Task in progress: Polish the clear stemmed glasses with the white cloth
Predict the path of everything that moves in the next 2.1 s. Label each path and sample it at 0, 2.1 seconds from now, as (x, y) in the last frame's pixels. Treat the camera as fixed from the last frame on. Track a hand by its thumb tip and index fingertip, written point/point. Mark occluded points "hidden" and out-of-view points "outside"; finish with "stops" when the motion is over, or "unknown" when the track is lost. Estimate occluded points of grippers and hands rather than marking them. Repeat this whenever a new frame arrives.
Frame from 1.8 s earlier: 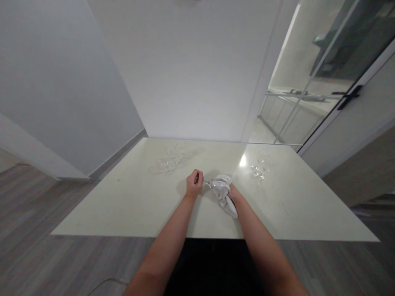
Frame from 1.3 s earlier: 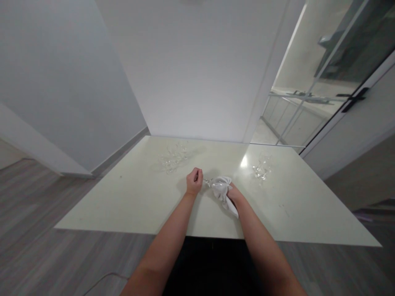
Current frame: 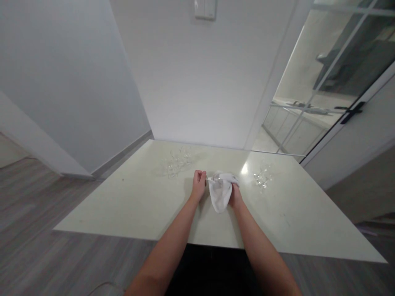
white cloth: (220, 192) (222, 205)
left hand: (206, 172)/(204, 177) (215, 182)/(218, 178)
right hand: (227, 179)/(219, 182) (215, 187)/(211, 192)

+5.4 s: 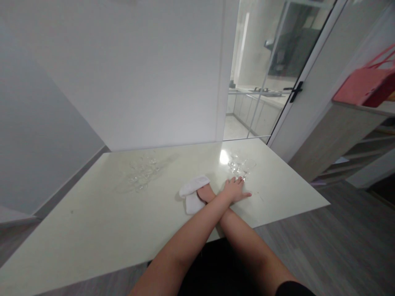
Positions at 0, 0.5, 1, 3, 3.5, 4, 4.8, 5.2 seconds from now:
white cloth: hidden hidden (193, 186) (205, 183) (210, 180) (209, 181) (206, 184) (201, 187)
clear stemmed glass: hidden hidden (136, 178) (196, 184) (200, 181) (199, 181) (196, 184) (195, 183)
left hand: (252, 194)/(245, 181) (250, 194)/(246, 180) (146, 175)/(123, 176) (202, 192)/(202, 181) (202, 185)/(201, 182) (197, 182)/(195, 182) (193, 184)/(193, 183) (187, 180)/(190, 185)

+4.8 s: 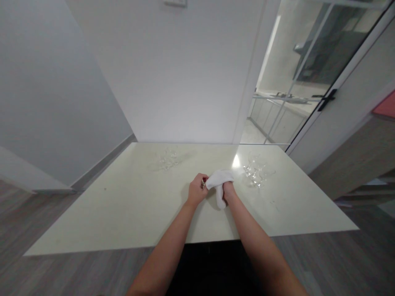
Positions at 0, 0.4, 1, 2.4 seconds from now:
white cloth: (220, 183) (215, 186) (217, 187) (221, 193)
left hand: (208, 182)/(208, 181) (202, 177)/(204, 182) (193, 172)/(197, 177) (197, 178)/(200, 183)
right hand: (220, 173)/(217, 175) (216, 177)/(215, 175) (213, 179)/(212, 182) (213, 186)/(215, 188)

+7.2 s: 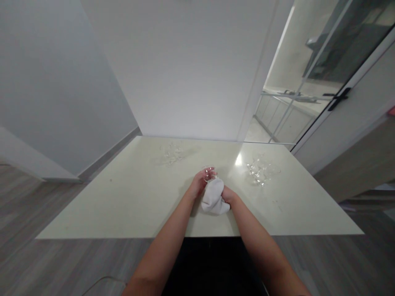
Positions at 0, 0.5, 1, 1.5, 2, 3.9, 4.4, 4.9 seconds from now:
white cloth: (214, 197) (215, 177) (216, 181) (217, 185) (219, 184) hidden hidden (225, 172)
clear stemmed glass: (210, 176) (197, 167) (205, 170) (209, 172) (210, 173) (244, 161) stops
left hand: (208, 172)/(213, 169) (191, 164)/(192, 161) (206, 173)/(201, 161) (211, 177)/(206, 164) (212, 178)/(207, 165) (251, 160)/(242, 149) (247, 159)/(241, 148) (224, 172)/(225, 168)
right hand: (210, 183)/(206, 185) (220, 172)/(218, 171) unknown

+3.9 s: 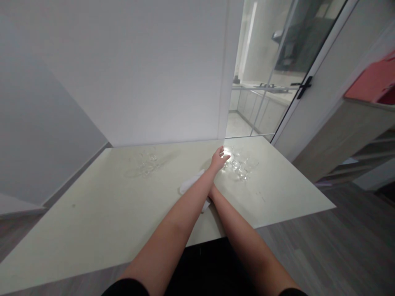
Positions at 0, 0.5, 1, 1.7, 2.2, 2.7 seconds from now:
white cloth: hidden hidden (208, 172) (207, 184) (200, 195) (201, 173)
left hand: (232, 156)/(224, 146) (229, 156)/(222, 146) (207, 174)/(207, 169) (210, 181)/(207, 175) (196, 171)/(195, 169) (214, 188)/(208, 169)

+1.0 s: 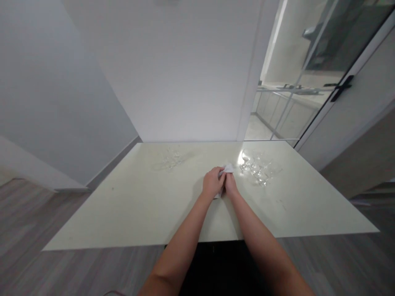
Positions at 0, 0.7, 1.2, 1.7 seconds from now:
white cloth: (226, 173) (224, 184) (217, 194) (220, 172)
left hand: (225, 174)/(225, 170) (227, 181)/(225, 175) (214, 171)/(213, 169) (233, 189)/(227, 169)
right hand: (225, 169)/(223, 170) (228, 173)/(230, 172) (217, 175)/(220, 179) (230, 173)/(222, 171)

